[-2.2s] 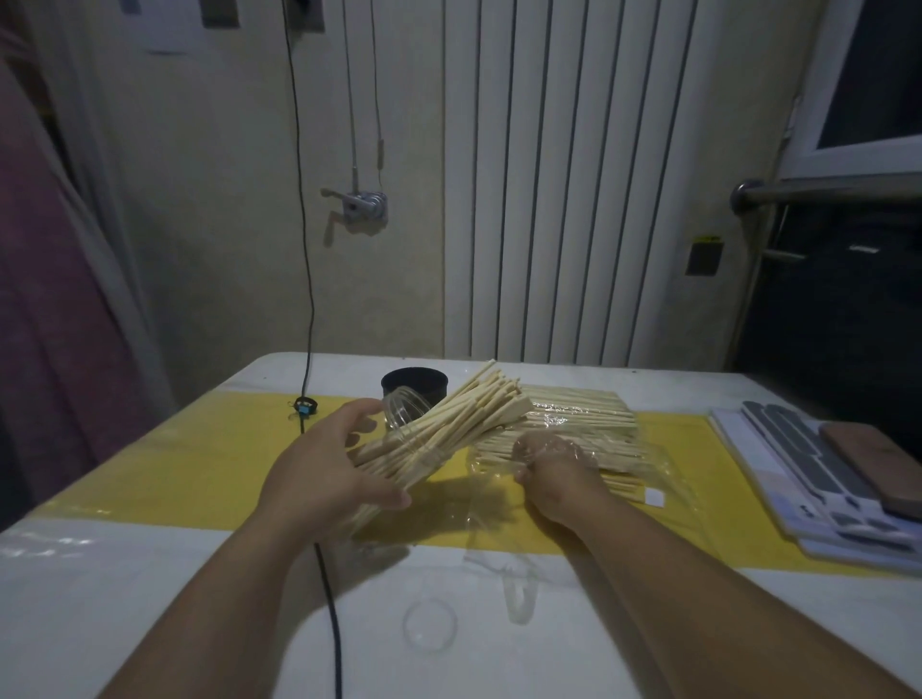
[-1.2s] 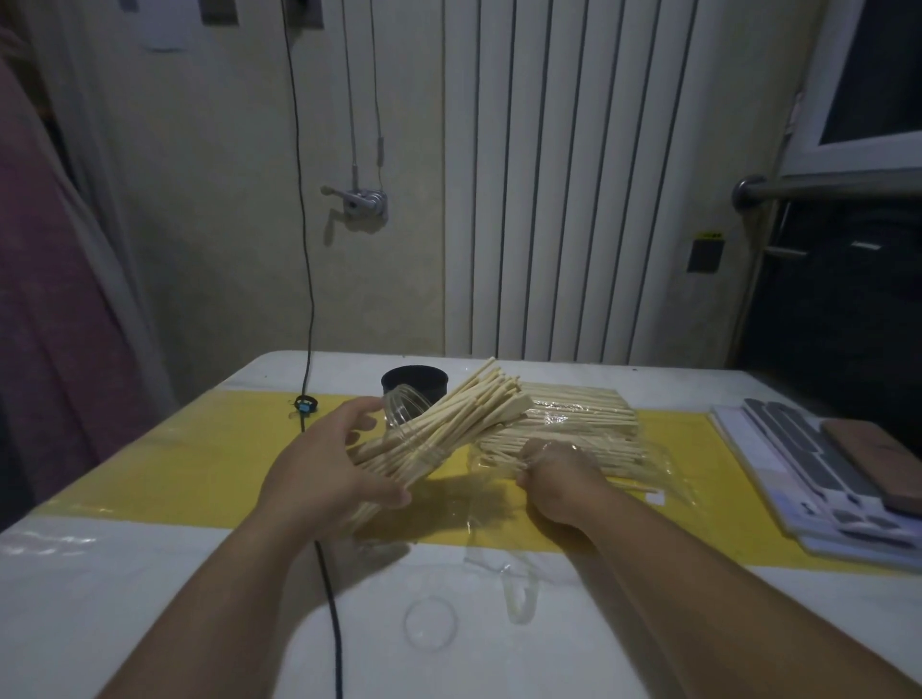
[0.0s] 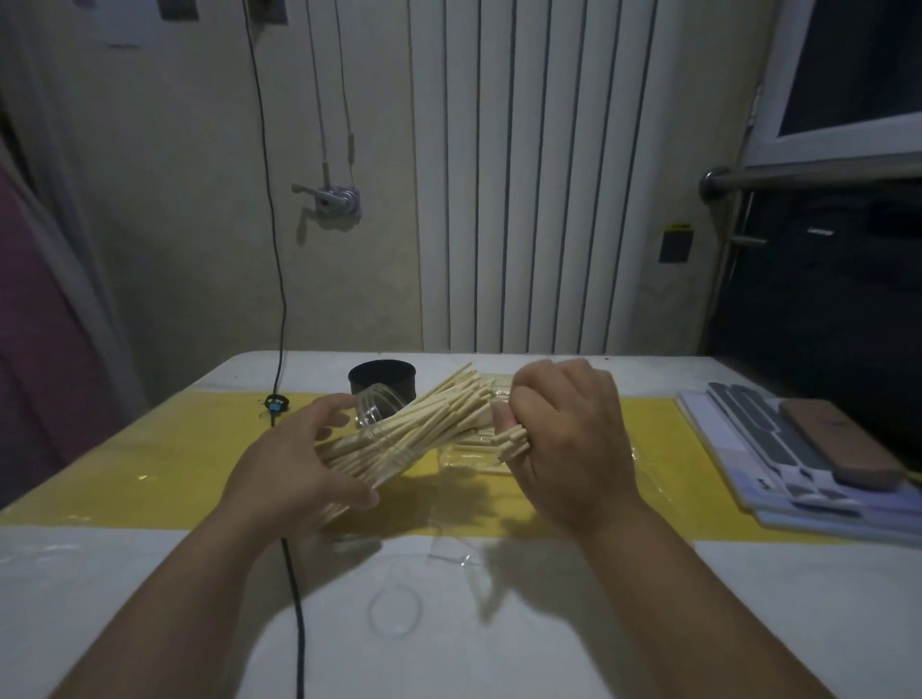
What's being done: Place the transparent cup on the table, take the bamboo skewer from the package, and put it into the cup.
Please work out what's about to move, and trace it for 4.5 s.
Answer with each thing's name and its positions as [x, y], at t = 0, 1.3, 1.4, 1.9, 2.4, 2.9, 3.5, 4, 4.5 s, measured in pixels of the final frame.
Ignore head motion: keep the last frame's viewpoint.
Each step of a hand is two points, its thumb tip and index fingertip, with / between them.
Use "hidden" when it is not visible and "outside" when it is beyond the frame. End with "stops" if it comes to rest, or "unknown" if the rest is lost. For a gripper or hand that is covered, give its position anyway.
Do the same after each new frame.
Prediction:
large bundle of bamboo skewers: [413, 427] [430, 439] [429, 441] [417, 427] [413, 420] stops
small bunch of bamboo skewers: [545, 432] [440, 442] hidden hidden hidden hidden hidden hidden hidden
small bunch of bamboo skewers: hidden hidden hidden hidden hidden [540, 451] [549, 457] [552, 481] [565, 456]
left hand: [373, 503]/[363, 399] [377, 521]/[383, 407] [377, 524]/[382, 406] [379, 504]/[368, 398] [379, 496]/[359, 396] [377, 498]/[360, 396] [382, 499]/[360, 393] [382, 500]/[361, 397] [381, 500]/[361, 402]
right hand: [503, 388]/[524, 419] [517, 393]/[481, 401] [497, 394]/[467, 399] [524, 451]/[507, 472] [510, 479]/[495, 455] [511, 454]/[494, 445] [509, 453]/[500, 444] [484, 460]/[495, 463] [499, 457]/[538, 464]

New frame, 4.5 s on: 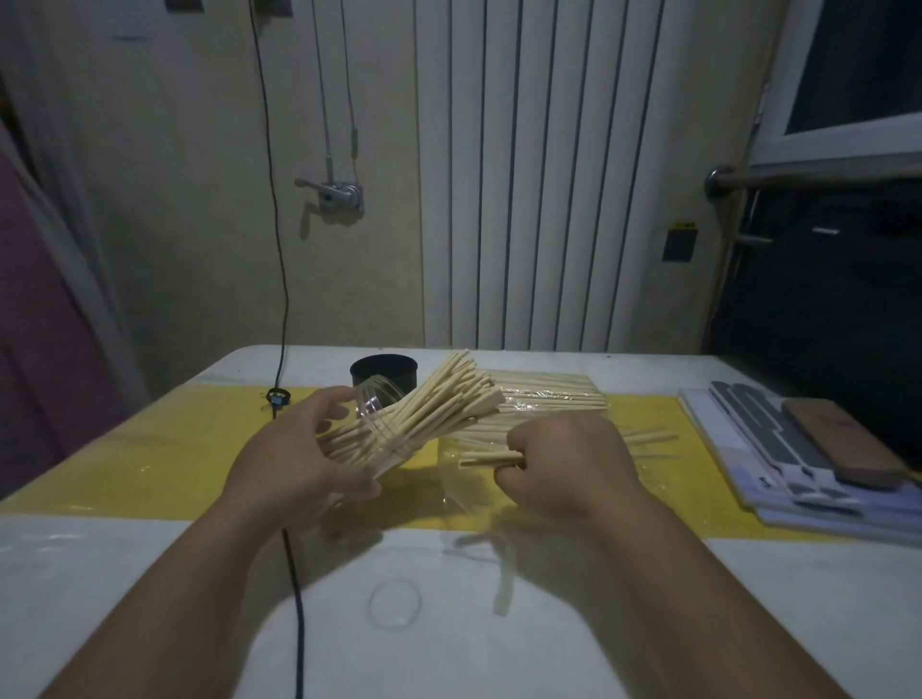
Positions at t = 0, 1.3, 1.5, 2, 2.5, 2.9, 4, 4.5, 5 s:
large bundle of bamboo skewers: [413, 415] [424, 427] [427, 426] [429, 432] [419, 419] stops
small bunch of bamboo skewers: [566, 451] [518, 404] [500, 416] [438, 440] hidden hidden hidden hidden hidden
left hand: [382, 493]/[363, 395] [381, 505]/[375, 397] [382, 512]/[380, 399] [380, 514]/[381, 398] [381, 496]/[369, 392] stops
right hand: [501, 452]/[539, 459] [541, 356]/[517, 393] [522, 365]/[504, 399] [490, 397]/[458, 389] [535, 425]/[528, 427] [502, 479]/[497, 436] [466, 456]/[487, 436] [467, 457]/[483, 442] [485, 485]/[484, 484]

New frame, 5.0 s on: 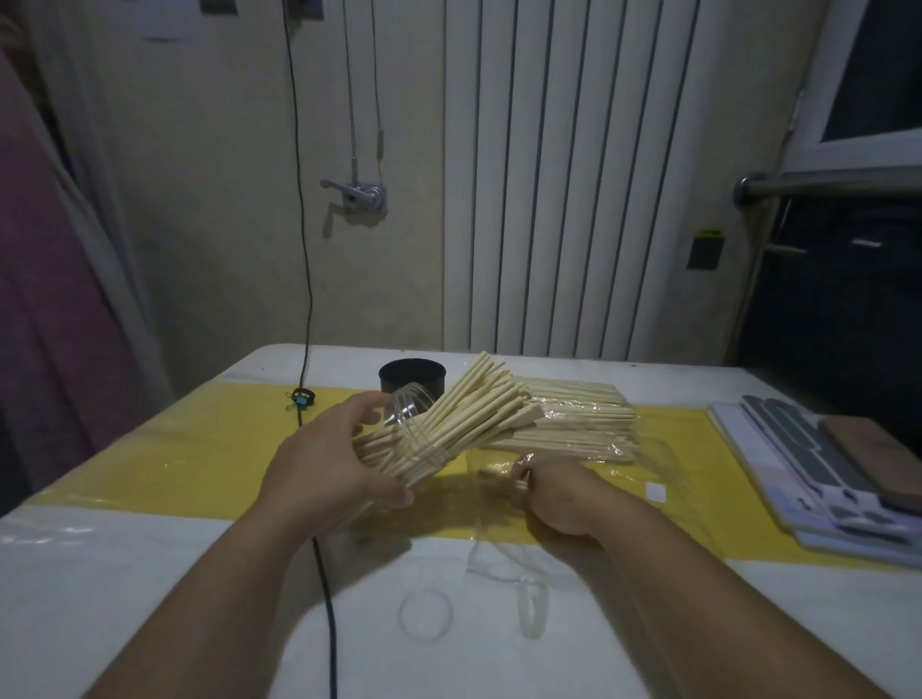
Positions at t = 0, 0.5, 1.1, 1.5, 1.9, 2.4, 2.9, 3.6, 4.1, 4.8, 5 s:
small bunch of bamboo skewers: [569, 489] [593, 516] [601, 485] [593, 436] [600, 417] [541, 417] [499, 438] hidden hidden hidden hidden
left hand: [412, 504]/[397, 395] [413, 503]/[400, 396] [409, 497]/[394, 393] [412, 499]/[395, 397] [408, 508]/[402, 405] [412, 515]/[405, 400] [412, 520]/[417, 408] [409, 508]/[404, 400] [407, 501]/[391, 394] stops
right hand: [511, 495]/[511, 494] [518, 504]/[513, 489] [518, 472]/[532, 474] [527, 428]/[558, 455] [566, 372]/[563, 389] [575, 359]/[545, 400] [514, 391]/[534, 364] [574, 417]/[555, 426] [524, 489]/[526, 449] [531, 460]/[513, 441] [535, 455]/[514, 435]

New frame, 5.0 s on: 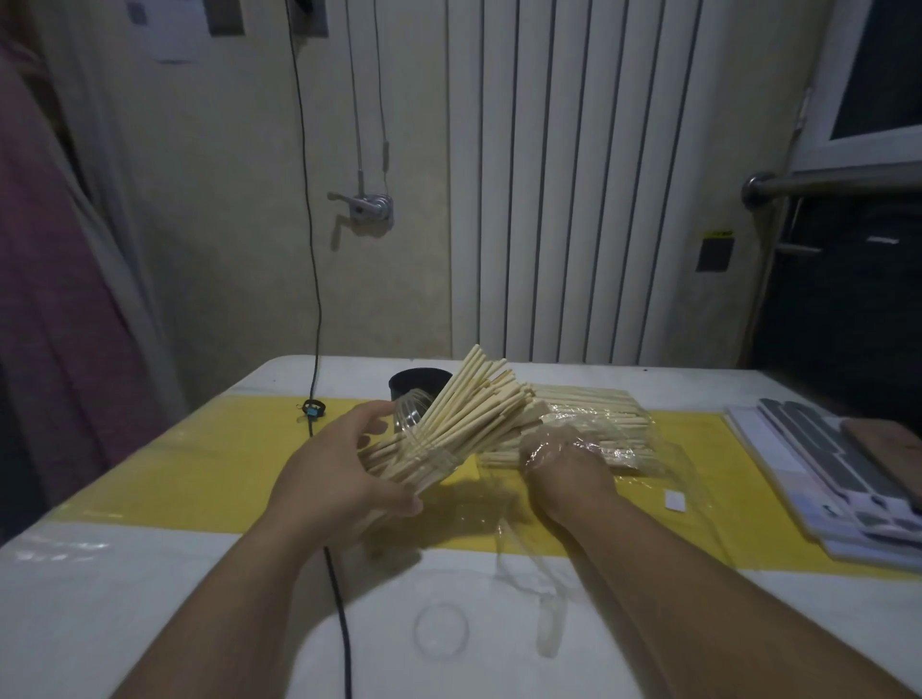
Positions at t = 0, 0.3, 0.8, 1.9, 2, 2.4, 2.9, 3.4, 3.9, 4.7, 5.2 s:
transparent cup: [393, 466] [393, 465] [396, 467] [394, 467] [395, 468] [397, 470] [402, 471] [410, 476] [413, 478] [396, 469] [393, 469]
large bundle of bamboo skewers: [452, 419] [453, 419] [457, 422] [455, 424] [456, 424] [459, 428] [466, 436] [480, 453] [479, 449] [458, 427] [454, 422]
small bunch of bamboo skewers: hidden [573, 463] [581, 477] [607, 472] [608, 454] [598, 427] [589, 422] [539, 440] [490, 457] hidden hidden
left hand: [422, 512]/[403, 402] [422, 511]/[404, 403] [422, 512]/[405, 403] [423, 514]/[408, 412] [425, 516]/[410, 413] [427, 518]/[411, 409] [430, 524]/[414, 411] [434, 537]/[425, 415] [433, 537]/[426, 415] [426, 518]/[410, 408] [426, 515]/[406, 406]
right hand: [549, 464]/[526, 443] [520, 472]/[520, 460] [533, 468]/[524, 462] [535, 479]/[578, 488] [540, 453]/[578, 477] [572, 387]/[577, 415] [623, 368]/[588, 409] [536, 398]/[559, 418] [555, 396]/[569, 367] [573, 485]/[556, 502] [531, 487]/[527, 442]

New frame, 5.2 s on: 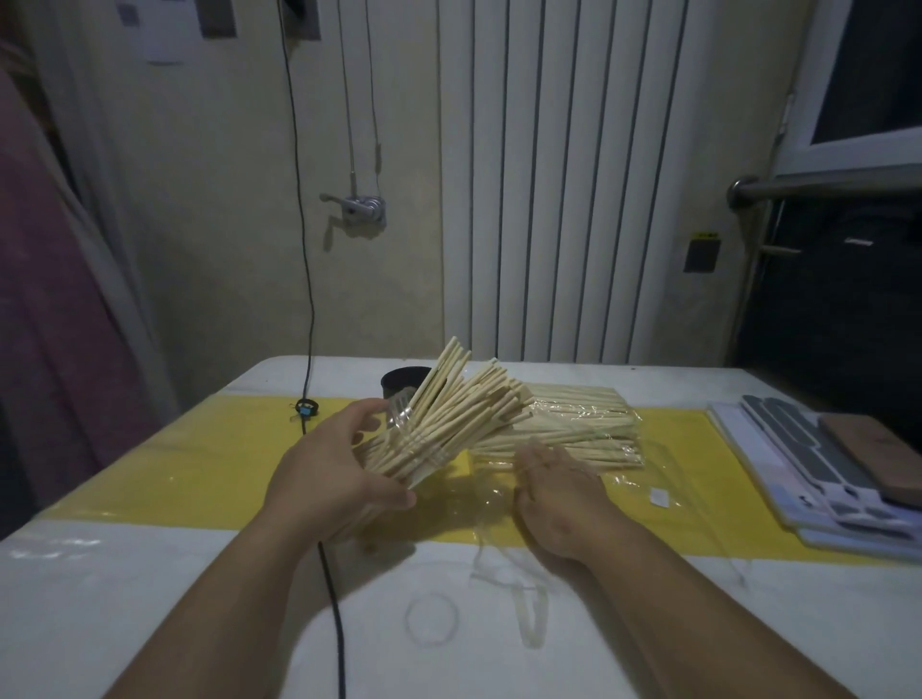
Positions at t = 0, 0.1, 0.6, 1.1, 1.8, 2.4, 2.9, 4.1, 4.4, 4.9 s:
large bundle of bamboo skewers: [444, 418] [444, 418] [444, 418] [443, 416] [445, 419] [443, 419] [441, 420] [463, 444] stops
small bunch of bamboo skewers: hidden hidden hidden [559, 454] [572, 471] [593, 489] [575, 437] [570, 409] [509, 439] [471, 456]
left hand: [416, 507]/[397, 403] [417, 507]/[398, 402] [419, 507]/[400, 400] [417, 506]/[397, 403] [420, 511]/[405, 407] [415, 508]/[398, 405] [415, 511]/[397, 404] [419, 522]/[412, 416] [421, 533]/[419, 417] [422, 531]/[418, 415]
right hand: [520, 482]/[516, 439] [519, 479]/[508, 435] [518, 460]/[509, 455] [503, 462]/[501, 451] [509, 467]/[501, 463] [511, 495]/[532, 488] [531, 386]/[553, 423] [628, 348]/[584, 388] [531, 385]/[527, 399] [537, 394]/[523, 364]

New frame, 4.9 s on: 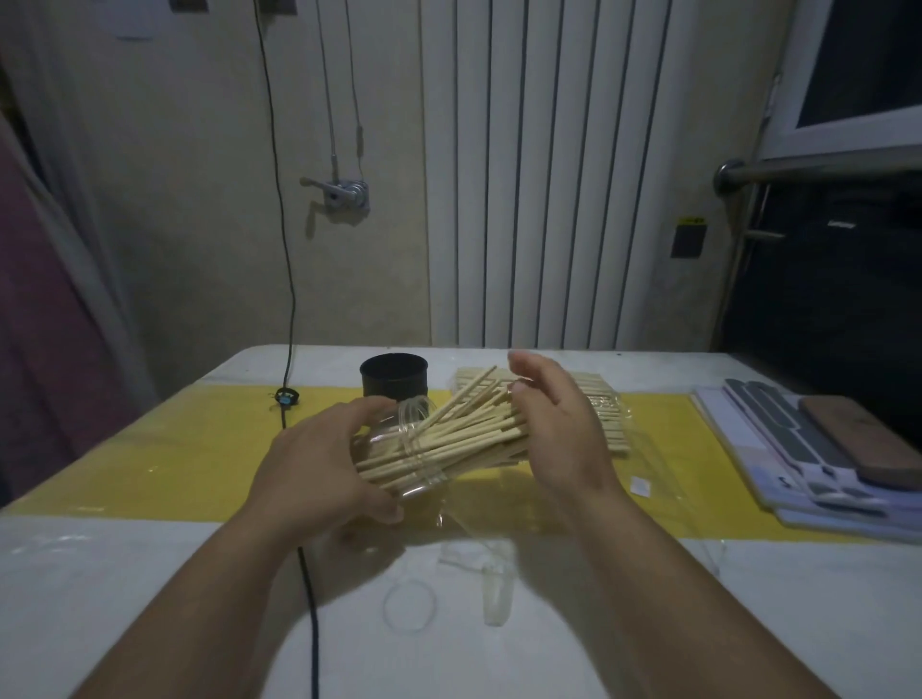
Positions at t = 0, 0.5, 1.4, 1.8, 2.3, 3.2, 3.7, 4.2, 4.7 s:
transparent cup: [376, 461] [377, 459] [364, 452] stops
large bundle of bamboo skewers: [445, 437] [445, 434] [427, 412] stops
small bunch of bamboo skewers: hidden hidden hidden hidden hidden [544, 444] [574, 475] [581, 457] [563, 419]
left hand: [399, 519]/[397, 402] [397, 516]/[394, 398] [395, 495]/[377, 395] [397, 491]/[374, 388] [397, 491]/[373, 386] [396, 493]/[374, 386] [396, 493]/[373, 389] [396, 492]/[375, 388] [399, 495]/[378, 394]
right hand: [516, 378]/[503, 348] [514, 374]/[488, 385] [528, 481]/[506, 488] [496, 475]/[497, 440] [503, 477]/[496, 451] [502, 446]/[491, 443] [502, 459]/[491, 451] [486, 444]/[512, 451] [531, 357]/[546, 394]

